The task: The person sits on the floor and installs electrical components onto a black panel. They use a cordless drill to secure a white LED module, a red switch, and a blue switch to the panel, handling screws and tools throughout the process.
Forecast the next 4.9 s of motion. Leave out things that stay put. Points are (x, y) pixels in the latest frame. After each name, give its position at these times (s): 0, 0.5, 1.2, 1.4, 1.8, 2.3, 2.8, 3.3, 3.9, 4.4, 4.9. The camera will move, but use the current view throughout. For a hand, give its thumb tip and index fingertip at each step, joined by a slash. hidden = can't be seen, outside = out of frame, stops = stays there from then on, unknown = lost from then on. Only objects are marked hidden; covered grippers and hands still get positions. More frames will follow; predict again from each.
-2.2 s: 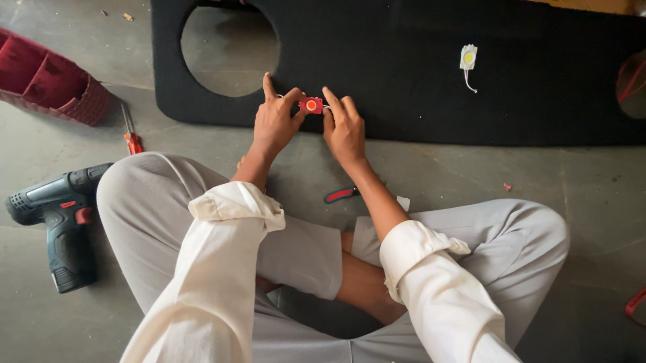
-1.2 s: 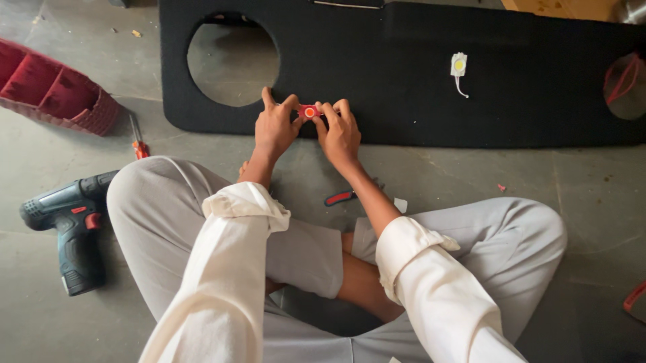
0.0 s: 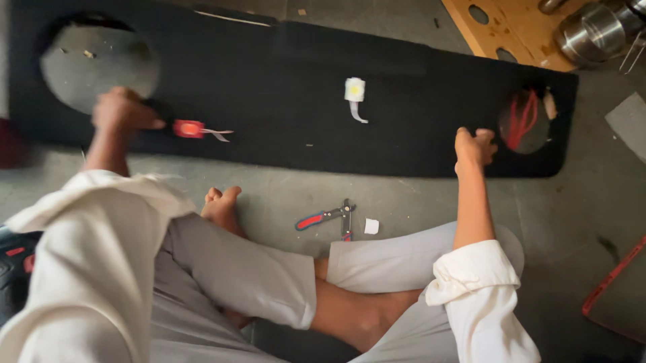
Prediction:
long black panel with two round holes: (308, 96) (276, 86) stops
blue LED module: hidden (287, 120) (457, 130) (467, 134) (467, 128) (474, 132) (471, 132) (469, 135) (468, 136) (467, 135) (454, 140)
left hand: (160, 124)/(135, 106) (269, 74)/(270, 91) (411, 130)/(411, 127) (424, 140)/(426, 136) (418, 139)/(418, 132) (370, 132)/(372, 127) (368, 133)/(371, 129) (366, 135)/(369, 130) (368, 149)/(367, 143) (371, 152)/(370, 142) (293, 150)/(291, 140)
right hand: (461, 131)/(481, 132) (329, 143)/(327, 132) (435, 137)/(432, 132) (446, 144)/(442, 133) (451, 135)/(459, 125) (466, 137)/(473, 133) (462, 134)/(471, 133) (473, 134)/(477, 131) (459, 136)/(466, 138) (452, 136)/(466, 138) (462, 134)/(472, 144)

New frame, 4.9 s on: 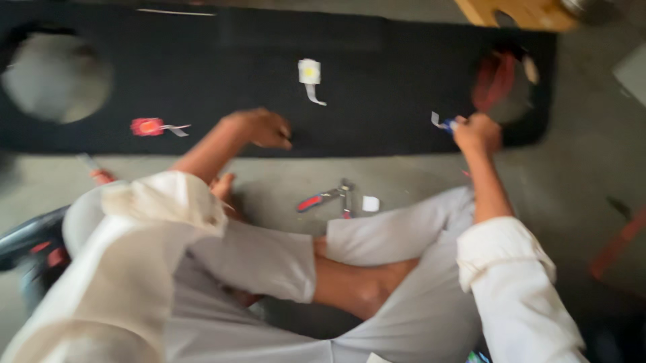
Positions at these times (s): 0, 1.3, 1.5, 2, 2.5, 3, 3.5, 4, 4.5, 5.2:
blue LED module: (450, 125) (446, 144) (458, 143) (467, 142) (393, 114) stops
red plastic divided basket: hidden outside outside (131, 131) (143, 135) (231, 84) (293, 120) (293, 118) (295, 117) (286, 115)
left hand: (287, 146)/(285, 136) (9, 181)/outside (54, 153)/(48, 154) (213, 150)/(199, 149) (76, 92)/(62, 97) (178, 46)/(171, 38) (252, 88)/(249, 96) (250, 87)/(247, 93) (251, 84)/(247, 90) (232, 68)/(268, 74)
right hand: (459, 119)/(471, 129) (457, 141)/(470, 155) (465, 138)/(478, 148) (471, 139)/(487, 144) (388, 118)/(390, 114) (297, 141)/(296, 127) (324, 146)/(326, 131) (332, 136)/(335, 130) (353, 124)/(345, 115) (335, 124)/(327, 115)

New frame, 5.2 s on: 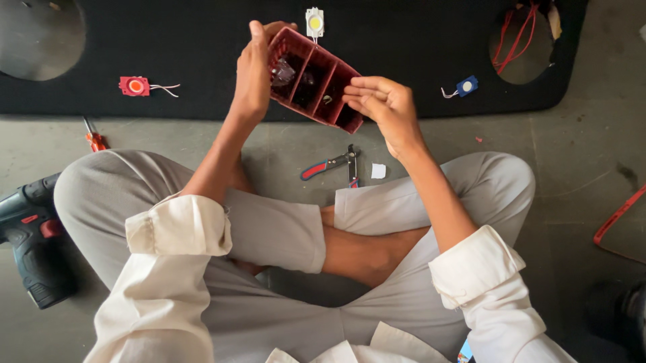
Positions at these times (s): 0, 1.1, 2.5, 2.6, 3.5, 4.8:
red plastic divided basket: (313, 83) (322, 88) (319, 92) (314, 99) (256, 135) (256, 135)
left hand: (251, 24)/(289, 31) (273, 36)/(294, 42) (276, 50)/(282, 45) (265, 63)/(271, 55) (312, 96)/(337, 106) (270, 66)/(286, 76)
right hand: (365, 93)/(356, 81) (353, 120)/(356, 102) (366, 107)/(368, 103) (369, 101)/(369, 101) (339, 110)/(337, 103) (312, 141)/(313, 135)

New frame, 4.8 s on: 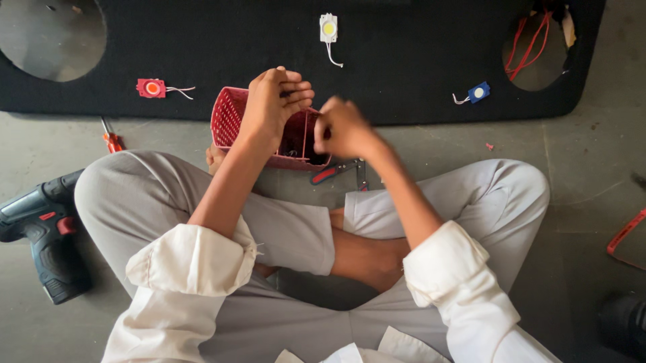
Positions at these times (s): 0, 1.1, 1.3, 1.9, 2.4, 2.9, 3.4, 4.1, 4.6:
teal cordless drill: (45, 227) (45, 227) (45, 227) (45, 227) (45, 227) (45, 227) (31, 214) hidden (452, 34)
left hand: (282, 69)/(297, 79) (301, 64)/(315, 69) (307, 59)/(319, 70) (311, 67)/(311, 87) (322, 78)/(324, 84) (18, 138)/(26, 144) (95, 207)/(52, 215) outside (447, 27)/(469, 35)
right hand: (320, 143)/(322, 137) (337, 148)/(338, 133) (335, 148)/(340, 130) (330, 111)/(331, 108) (342, 94)/(337, 90) (322, 101)/(314, 100) (316, 103)/(309, 105) (291, 126)/(274, 133) (535, 64)/(439, 2)

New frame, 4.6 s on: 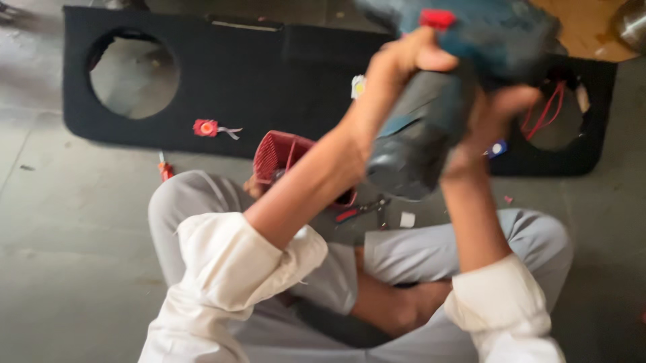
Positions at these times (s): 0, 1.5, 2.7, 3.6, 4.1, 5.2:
white LED module: (358, 88) (358, 88) (358, 88) (358, 88) (358, 88) (347, 75)
teal cordless drill: (449, 66) (427, 101) (402, 111) (412, 119) (407, 117) (416, 110)
left hand: (441, 56)/(460, 63) (323, 61)/(337, 54) (326, 61)/(330, 56) (354, 99)/(343, 99) (354, 99)/(345, 96) (352, 99)/(340, 97)
right hand: (515, 86)/(439, 45) (410, 111)/(402, 99) (374, 135)/(380, 120) (392, 134)/(402, 118) (387, 131)/(396, 116) (394, 124)/(402, 113)

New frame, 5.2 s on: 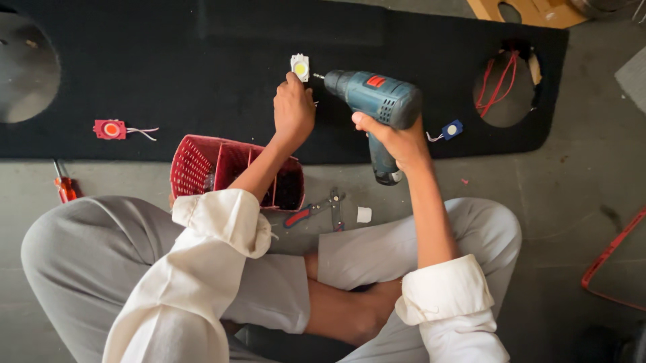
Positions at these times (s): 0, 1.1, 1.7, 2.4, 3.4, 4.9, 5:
teal cordless drill: (380, 104) (375, 110) (376, 107) (375, 98) (362, 51) (339, 53) (336, 55)
left hand: (311, 89)/(298, 86) (305, 75)/(306, 80) (306, 86)/(312, 84) (312, 83)/(312, 84) (309, 77)/(316, 47) (307, 80)/(308, 56) (307, 80)/(308, 55)
right hand: (357, 118)/(365, 105) (351, 123)/(359, 110) (353, 121)/(364, 105) (352, 111)/(361, 95) (372, 88)/(361, 71) (350, 88)/(344, 77) (351, 89)/(344, 77)

